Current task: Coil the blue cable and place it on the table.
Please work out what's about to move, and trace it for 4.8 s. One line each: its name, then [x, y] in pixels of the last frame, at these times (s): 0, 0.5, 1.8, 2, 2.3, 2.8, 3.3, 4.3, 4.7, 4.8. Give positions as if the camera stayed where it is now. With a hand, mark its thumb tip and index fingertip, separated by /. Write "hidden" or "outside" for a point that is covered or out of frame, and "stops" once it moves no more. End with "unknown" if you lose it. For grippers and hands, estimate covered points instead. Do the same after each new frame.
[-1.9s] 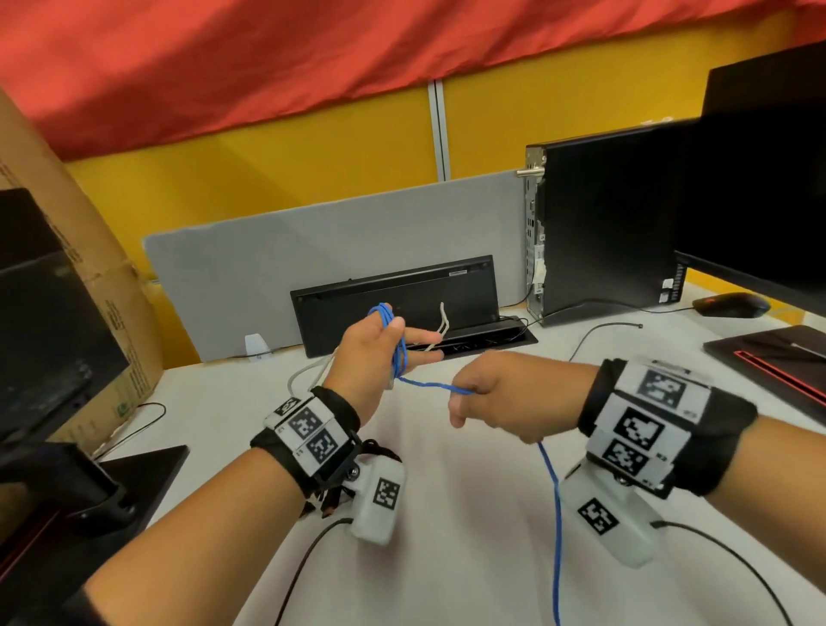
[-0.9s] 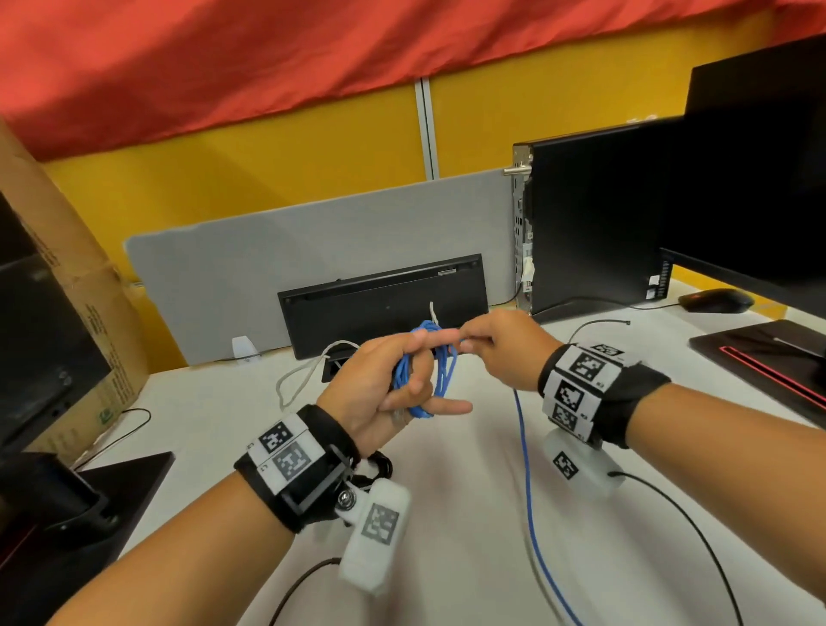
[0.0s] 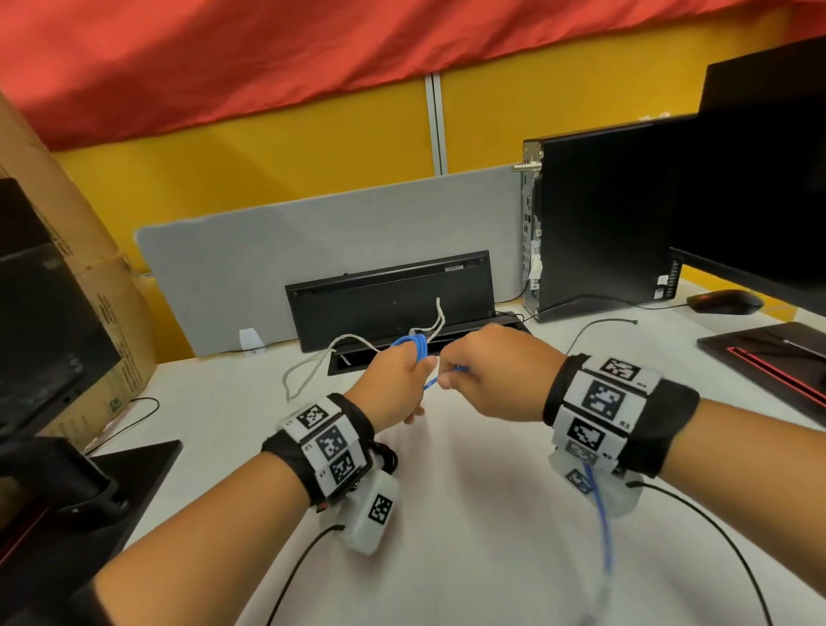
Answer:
blue network cable: [418, 346] [450, 384] [451, 381] [448, 373] [457, 410] [461, 402] [451, 371] [403, 330] [416, 340] [416, 339]
left hand: [427, 355]/[424, 376] [439, 358]/[437, 392] [457, 342]/[453, 390] [434, 338]/[442, 370] [438, 333]/[433, 366] [452, 354]/[442, 389] [426, 319]/[420, 349] [373, 274]/[372, 303] [391, 289]/[396, 318] [391, 294]/[400, 317]
right hand: [439, 371]/[444, 383] [480, 291]/[470, 301] [463, 378]/[440, 372] [444, 371]/[442, 374] [440, 363]/[434, 360] [488, 311]/[506, 342] [467, 333]/[454, 322] [397, 311]/[393, 275] [415, 312]/[403, 311] [418, 315]/[406, 315]

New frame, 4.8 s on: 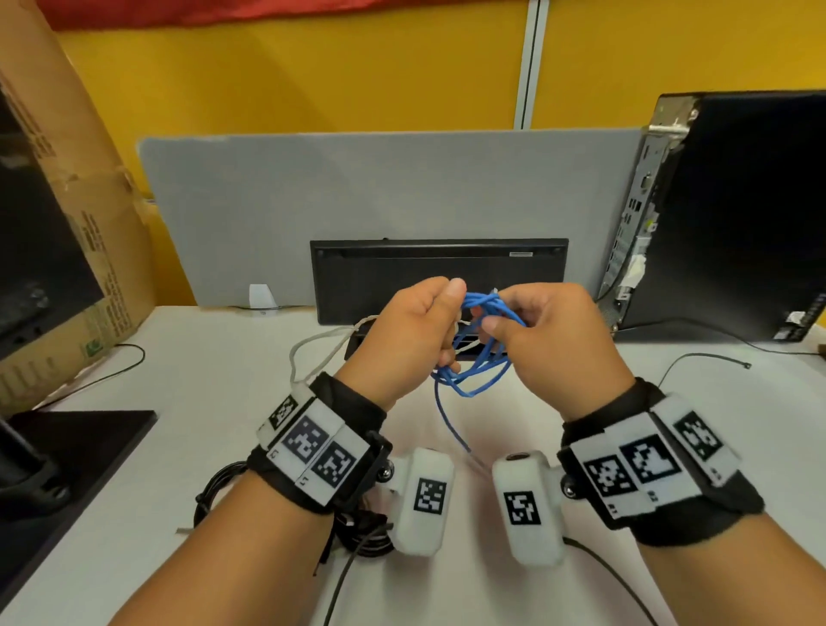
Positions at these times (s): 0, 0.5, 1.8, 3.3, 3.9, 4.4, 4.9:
blue network cable: [480, 352] [493, 355] [461, 302] [469, 330] [461, 320] [453, 309] [453, 317]
left hand: [456, 281]/[463, 318] [463, 281]/[466, 320] [402, 237]/[417, 277] [445, 307]/[449, 322] [431, 302]/[432, 308] [422, 297]/[425, 316] [415, 300]/[419, 320]
right hand: [486, 316]/[471, 315] [492, 320]/[451, 289] [488, 297]/[474, 293] [470, 319]/[461, 272] [498, 318]/[510, 336] [500, 297]/[491, 312] [500, 329]/[495, 336]

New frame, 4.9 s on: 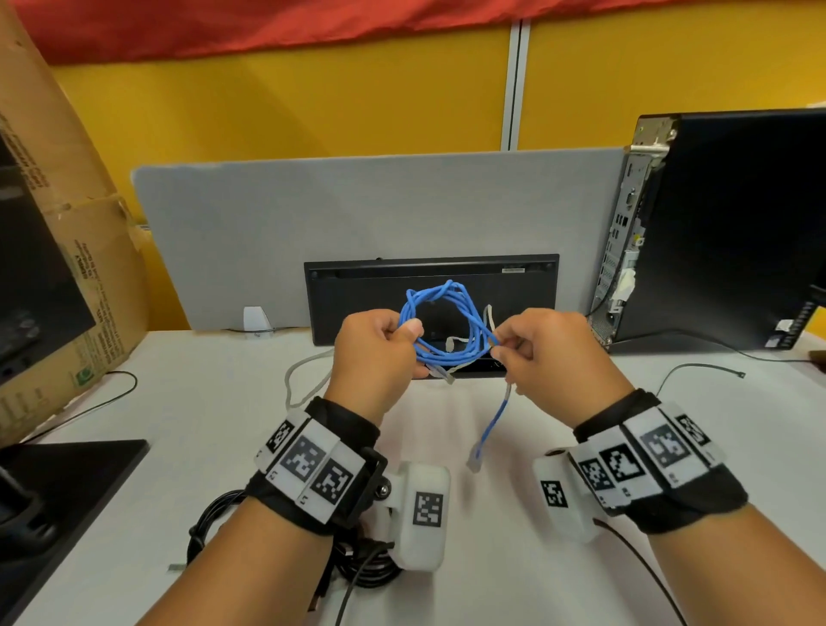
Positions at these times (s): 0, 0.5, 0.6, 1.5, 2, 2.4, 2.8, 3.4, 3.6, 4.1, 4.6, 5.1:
blue network cable: [448, 336] [461, 322] [457, 317] [467, 326] [457, 323] [445, 318] [446, 317] [448, 309] [449, 310] [461, 306] [462, 306] [473, 319]
left hand: [410, 320]/[415, 339] [442, 324]/[454, 334] [438, 320]/[450, 328] [451, 326]/[462, 340] [433, 317]/[442, 324] [418, 313]/[423, 319] [435, 320]/[437, 334] [453, 333]/[458, 329] [454, 340]/[457, 332] [434, 315]/[443, 321] [430, 303]/[454, 314] [454, 338]/[463, 343]
right hand: [495, 347]/[491, 354] [484, 324]/[477, 319] [485, 327]/[473, 316] [491, 309]/[480, 278] [476, 344]/[475, 321] [471, 344]/[471, 353] [479, 335]/[481, 336] [493, 317]/[484, 317] [478, 325]/[484, 317] [486, 328]/[501, 308] [499, 312]/[484, 289] [493, 318]/[488, 291]

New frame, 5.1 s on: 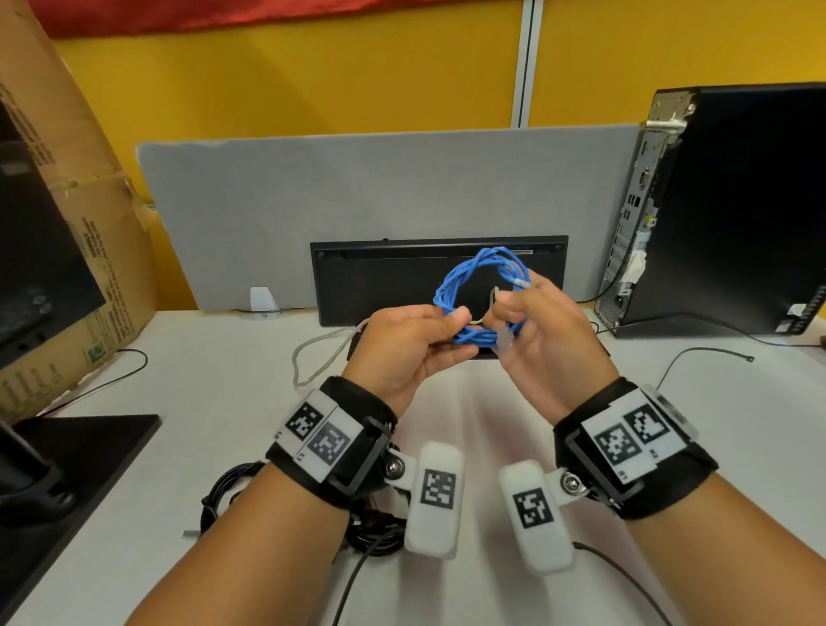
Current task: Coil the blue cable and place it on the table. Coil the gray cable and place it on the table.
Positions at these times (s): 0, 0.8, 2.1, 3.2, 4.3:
blue network cable: [480, 299] [473, 314] [437, 512] stops
gray cable: [328, 336] [328, 336] [328, 336] [444, 353] [648, 194]
left hand: [462, 316]/[470, 321] [450, 318]/[457, 308] [427, 477]/[398, 470] [424, 333]/[413, 293] [360, 218]/[356, 252]
right hand: [501, 296]/[497, 269] [464, 362]/[481, 238] [484, 503]/[488, 501] [470, 356]/[468, 350] outside

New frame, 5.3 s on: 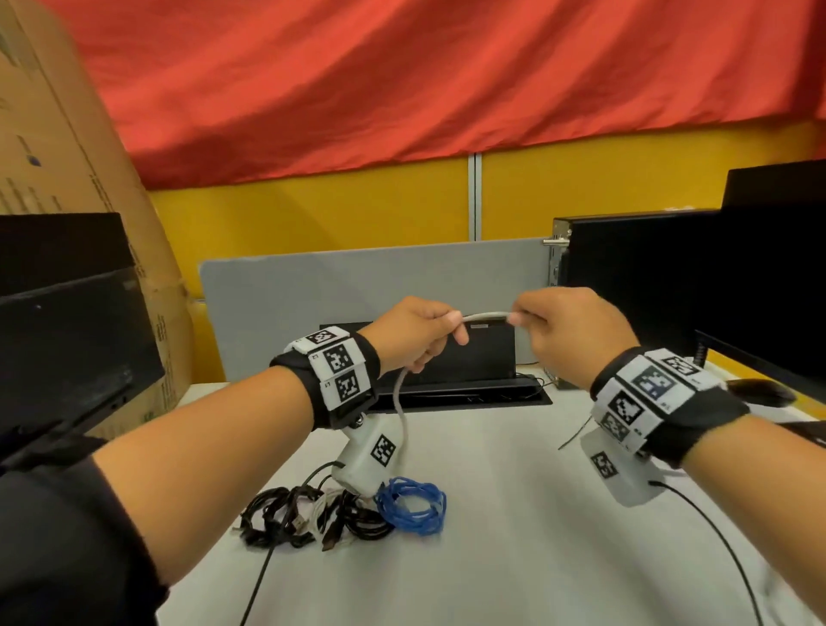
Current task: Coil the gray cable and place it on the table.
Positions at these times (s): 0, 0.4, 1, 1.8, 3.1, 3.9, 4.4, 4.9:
gray cable: [484, 316] [528, 345] [469, 392] [488, 456] [462, 448] [444, 419] [445, 434] [496, 464]
left hand: [459, 312]/[464, 343] [479, 368]/[486, 398] [487, 373]/[497, 340] [494, 482]/[520, 444] [454, 452]/[471, 451] [445, 370]/[469, 390] [461, 425]/[463, 454] [490, 413]/[476, 462]
right hand: [512, 310]/[516, 326] [584, 312]/[582, 330] [498, 419]/[506, 450] [505, 371]/[512, 396] [495, 416]/[506, 442] [465, 493]/[470, 500] [477, 430]/[487, 444] [501, 402]/[493, 395]

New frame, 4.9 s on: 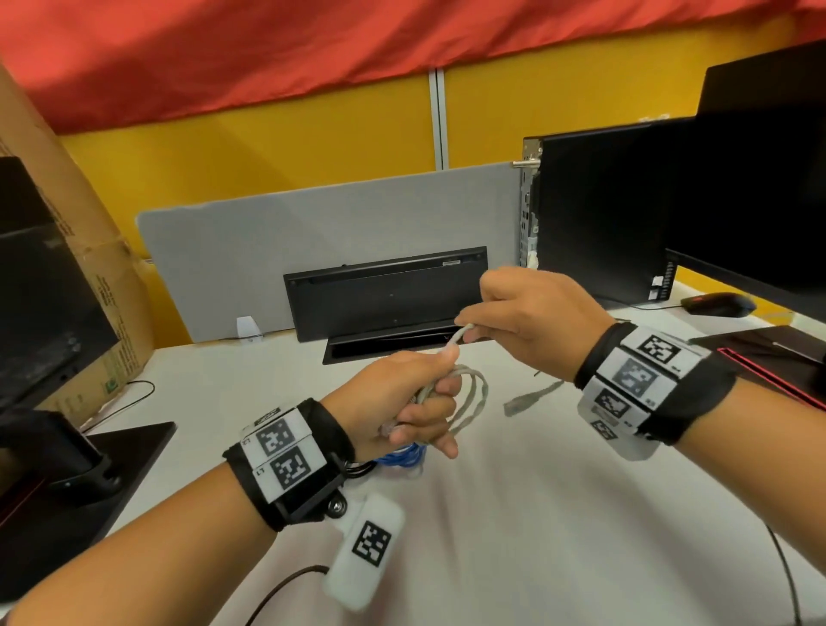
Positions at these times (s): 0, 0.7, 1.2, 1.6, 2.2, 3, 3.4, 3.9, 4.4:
gray cable: [467, 390] [446, 373] [441, 388] [428, 420] [466, 367] [429, 371] [450, 352] [424, 350] [419, 351]
left hand: [461, 341]/[448, 391] [440, 340]/[431, 386] [430, 334]/[429, 374] [424, 357]/[416, 382] [451, 333]/[444, 371] [429, 352]/[405, 375] [435, 306]/[432, 343] [409, 300]/[408, 339] [400, 301]/[399, 340]
right hand: [473, 331]/[464, 325] [443, 375]/[424, 376] [427, 371]/[438, 369] [438, 387]/[428, 379] [471, 304]/[462, 344] [471, 313]/[473, 338] [455, 356]/[442, 349] [455, 364]/[433, 354] [508, 284]/[480, 268]

